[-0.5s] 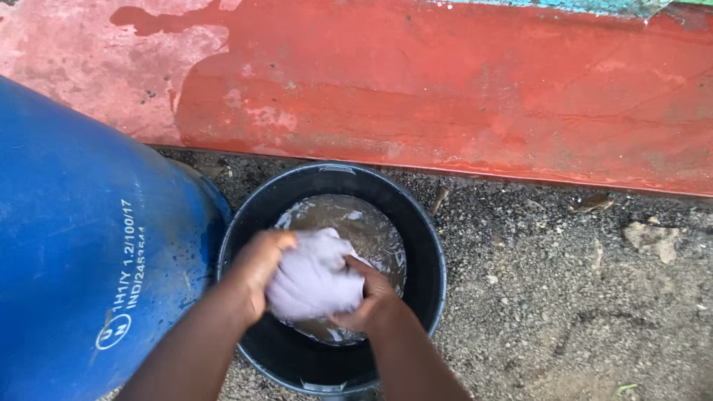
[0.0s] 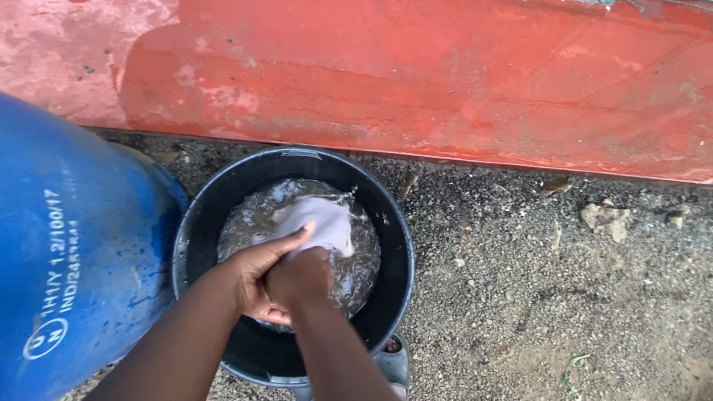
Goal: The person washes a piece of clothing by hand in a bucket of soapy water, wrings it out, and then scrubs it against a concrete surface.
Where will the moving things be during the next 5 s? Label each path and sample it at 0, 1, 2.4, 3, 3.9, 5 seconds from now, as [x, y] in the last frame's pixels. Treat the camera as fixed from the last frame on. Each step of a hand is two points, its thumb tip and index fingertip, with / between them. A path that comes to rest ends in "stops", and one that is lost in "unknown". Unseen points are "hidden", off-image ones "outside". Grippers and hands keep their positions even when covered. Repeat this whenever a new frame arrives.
lavender cloth garment: [316, 227] [279, 258] [298, 317] [248, 305] [267, 318] hidden
left hand: [300, 224]/[307, 261] [277, 278]/[303, 277] [307, 243]/[303, 252] [256, 291]/[280, 285] [278, 263]/[300, 258] unknown
right hand: [296, 230]/[285, 239] [292, 190]/[251, 198] [268, 300]/[277, 281] [313, 207]/[291, 223] [299, 242]/[282, 251] unknown

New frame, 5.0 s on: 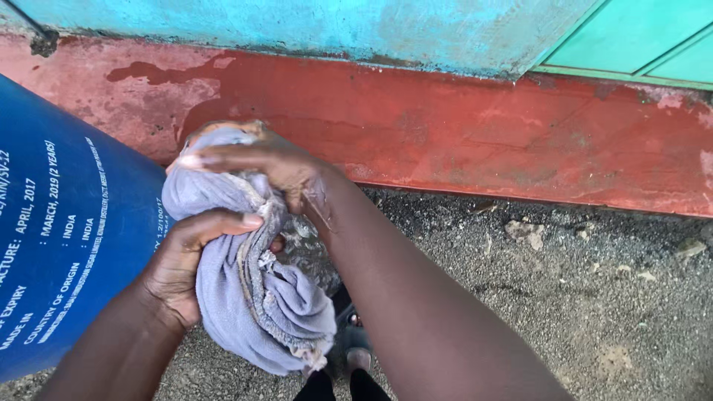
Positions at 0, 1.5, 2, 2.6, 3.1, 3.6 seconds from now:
lavender cloth garment: [247, 254] [224, 231] [209, 284] [257, 261] [262, 251] [166, 182]
left hand: [250, 221]/[273, 213] [210, 191]/[261, 188] [270, 239]/[245, 192] [298, 217]/[257, 202] [303, 207]/[257, 189] [171, 186]/[209, 156]
right hand: [205, 158]/[184, 159] [184, 93]/[117, 46] [113, 185]/[146, 175] [199, 149]/[218, 160] [198, 140]/[220, 155] [259, 36]/[169, 72]

